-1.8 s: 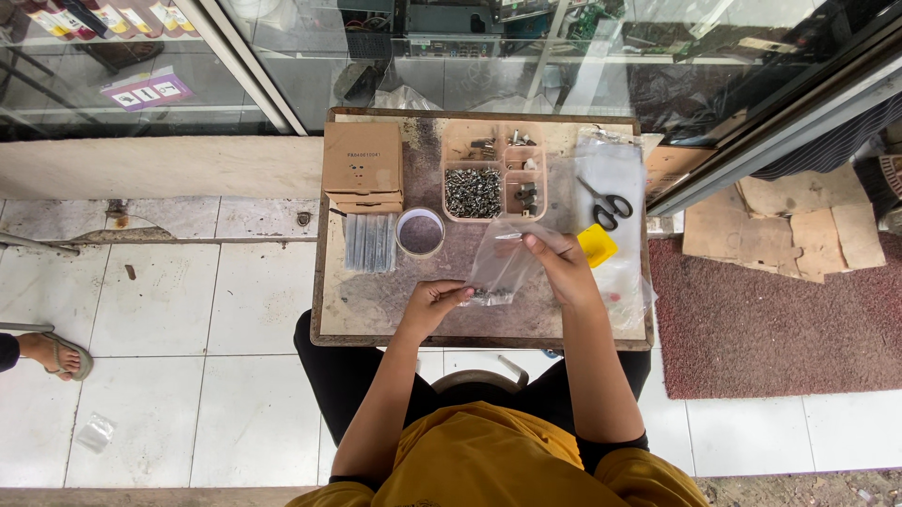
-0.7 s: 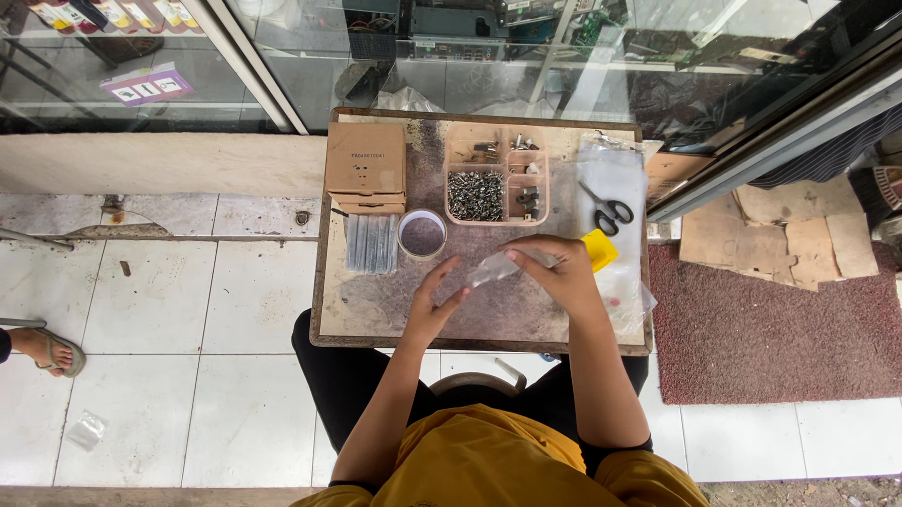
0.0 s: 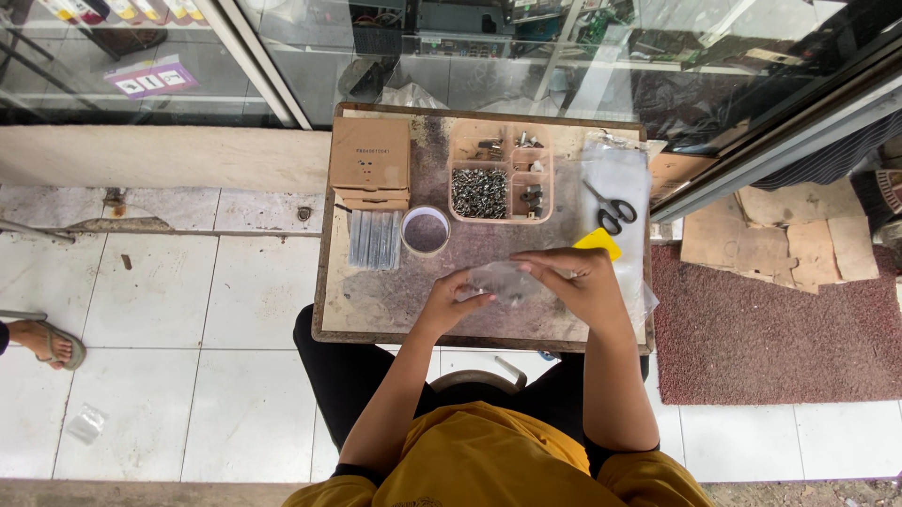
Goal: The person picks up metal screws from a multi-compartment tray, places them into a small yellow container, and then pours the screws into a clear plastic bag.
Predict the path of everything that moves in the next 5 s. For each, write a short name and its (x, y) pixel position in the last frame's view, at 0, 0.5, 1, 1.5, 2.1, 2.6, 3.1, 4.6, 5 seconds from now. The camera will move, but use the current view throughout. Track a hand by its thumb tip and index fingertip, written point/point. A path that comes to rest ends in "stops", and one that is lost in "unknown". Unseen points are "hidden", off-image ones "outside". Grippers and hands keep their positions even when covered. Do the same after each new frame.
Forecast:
clear plastic bag with screws: (502, 282) (496, 307) (483, 303) (485, 313) (487, 304) (495, 302) (495, 304) (478, 307) (490, 303)
left hand: (496, 298)/(491, 270) (483, 319)/(483, 314) (482, 308)/(479, 305) (486, 311)/(487, 306) (483, 309)/(483, 306) stops
right hand: (523, 267)/(515, 259) (496, 276)/(494, 275) (492, 295)/(486, 296) (491, 309)/(484, 312) (494, 312)/(499, 304) (497, 307)/(505, 286) (499, 306)/(503, 296) (483, 296)/(490, 299) (508, 282)/(501, 285)

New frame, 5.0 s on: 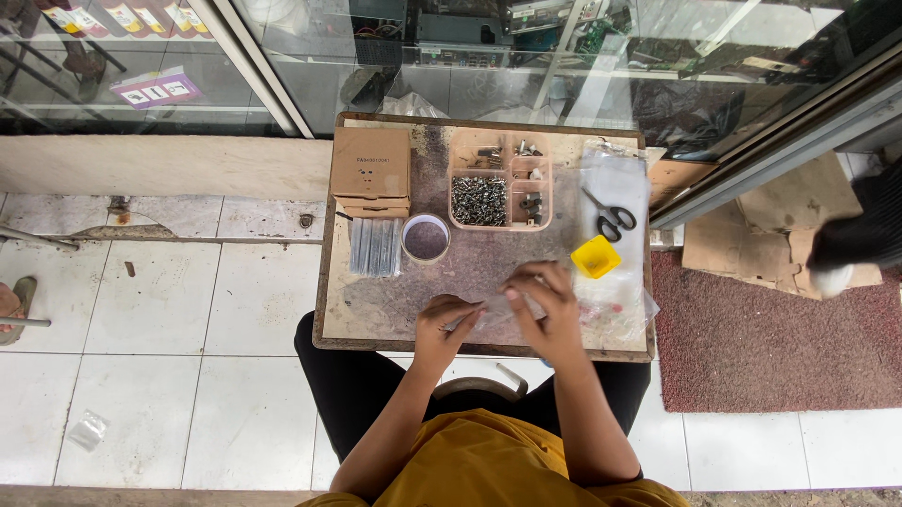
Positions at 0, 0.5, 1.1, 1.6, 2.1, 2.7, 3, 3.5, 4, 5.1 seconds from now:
clear plastic bag with screws: (490, 310) (487, 301) (502, 281) (497, 288) (482, 250) (491, 252) (491, 259) (490, 265) stops
left hand: (479, 312)/(483, 307) (467, 298)/(467, 292) (442, 294)/(443, 277) (501, 320)/(491, 264) (481, 294)/(478, 286) (486, 309)/(483, 284) (486, 307)/(486, 294) (474, 307)/(476, 301) (467, 303)/(464, 297) (484, 312)/(480, 297)
right hand: (508, 289)/(501, 291) (466, 306)/(473, 275) (508, 259)/(514, 258) (501, 275)/(509, 274) (582, 239)/(555, 222) (503, 301)/(502, 291) (490, 311)/(492, 299) (499, 305)/(498, 297) (507, 301)/(508, 298) (513, 299)/(522, 278)

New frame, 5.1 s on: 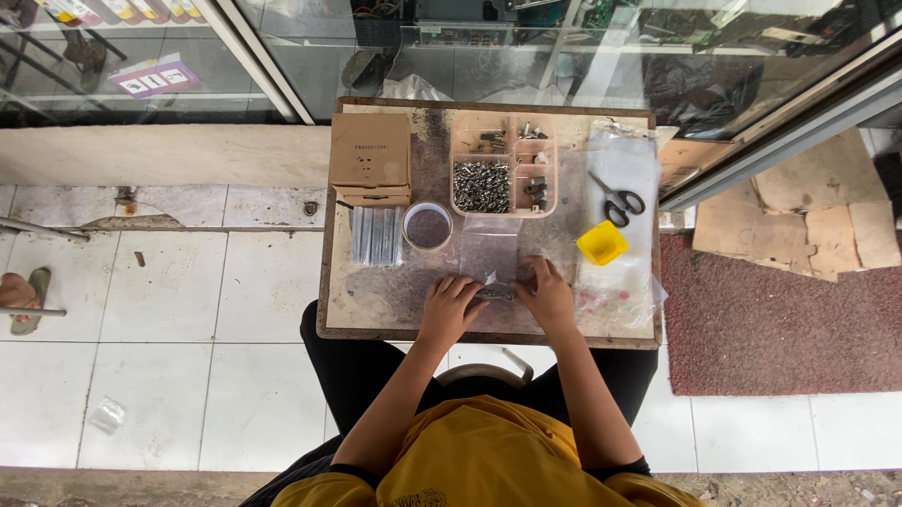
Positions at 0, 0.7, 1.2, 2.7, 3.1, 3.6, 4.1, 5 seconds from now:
left hand: (487, 301)/(482, 286) (469, 288)/(463, 290) (463, 289)/(456, 291) (475, 302)/(475, 293) (471, 303)/(470, 297) (460, 295)/(456, 296) (464, 293)/(454, 296) (476, 306)/(474, 289)
right hand: (515, 287)/(525, 266) (502, 290)/(506, 292) (508, 288)/(514, 288) (491, 303)/(487, 294) (498, 305)/(498, 297) (506, 296)/(507, 297) (506, 291)/(512, 290) (489, 302)/(488, 293)

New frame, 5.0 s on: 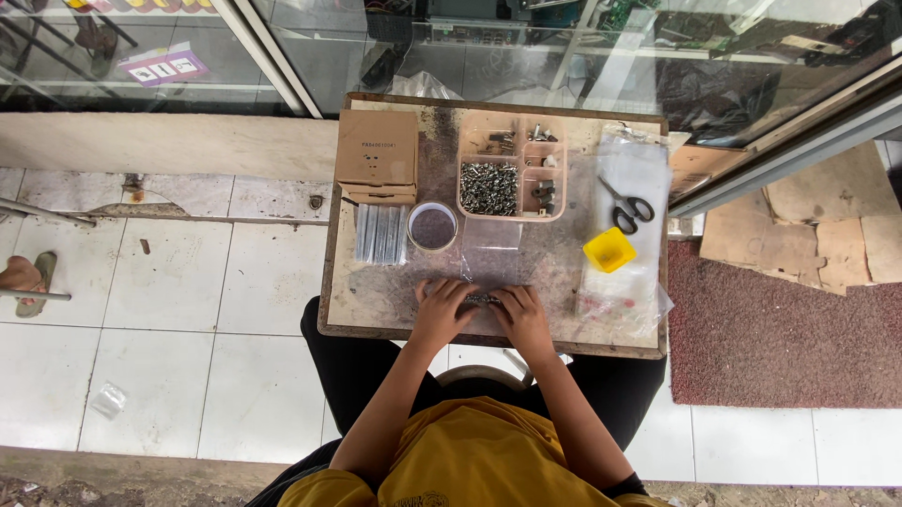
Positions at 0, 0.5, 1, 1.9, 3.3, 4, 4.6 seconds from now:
left hand: (478, 307)/(477, 290) (470, 294)/(467, 289) (479, 293)/(472, 274) (473, 301)/(472, 293) (474, 302)/(472, 292) (470, 287)/(458, 287) (474, 303)/(489, 278)
right hand: (492, 304)/(491, 295) (500, 292)/(496, 288) (490, 302)/(486, 292) (489, 301)/(485, 291) (492, 298)/(488, 289) (505, 288)/(504, 285) (487, 293)/(480, 286)

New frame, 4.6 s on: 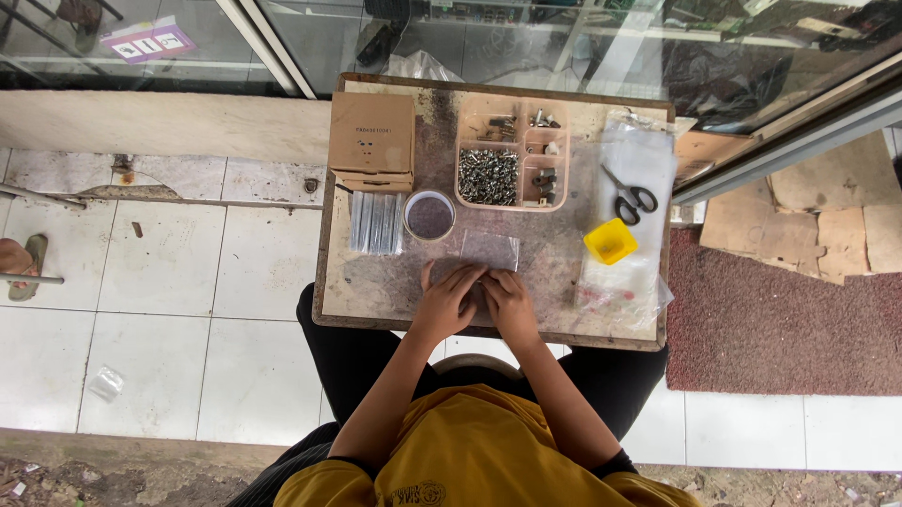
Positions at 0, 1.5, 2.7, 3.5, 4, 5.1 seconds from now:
left hand: (472, 294)/(488, 269) (463, 277)/(452, 280) (473, 284)/(476, 268) (461, 285)/(460, 275) (459, 292)/(450, 286) (461, 296)/(453, 288)
right hand: (486, 284)/(478, 277) (505, 279)/(508, 272) (487, 285)/(480, 273) (490, 289)/(481, 276) (516, 306)/(517, 288) (512, 303)/(512, 284)

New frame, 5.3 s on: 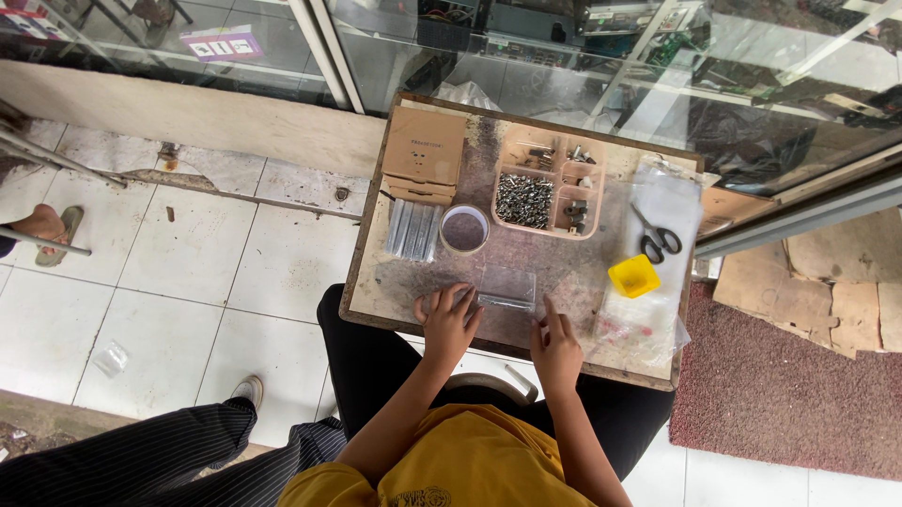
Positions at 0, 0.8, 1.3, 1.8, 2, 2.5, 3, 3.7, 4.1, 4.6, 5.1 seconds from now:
left hand: (481, 307)/(474, 294) (494, 302)/(493, 292) (488, 307)/(487, 293) (487, 298)/(485, 293) (486, 297)/(484, 293) (490, 300)/(486, 286) (493, 295)/(493, 284) (493, 289)/(489, 287) (496, 300)/(498, 292) (501, 311)/(506, 286) (501, 310)/(503, 286)
right hand: (537, 322)/(547, 298) (518, 308)/(515, 299) (521, 306)/(514, 297) (521, 303)/(515, 297) (509, 302)/(504, 291) (499, 295)/(493, 291) (501, 293)/(497, 288) (513, 303)/(509, 293) stops

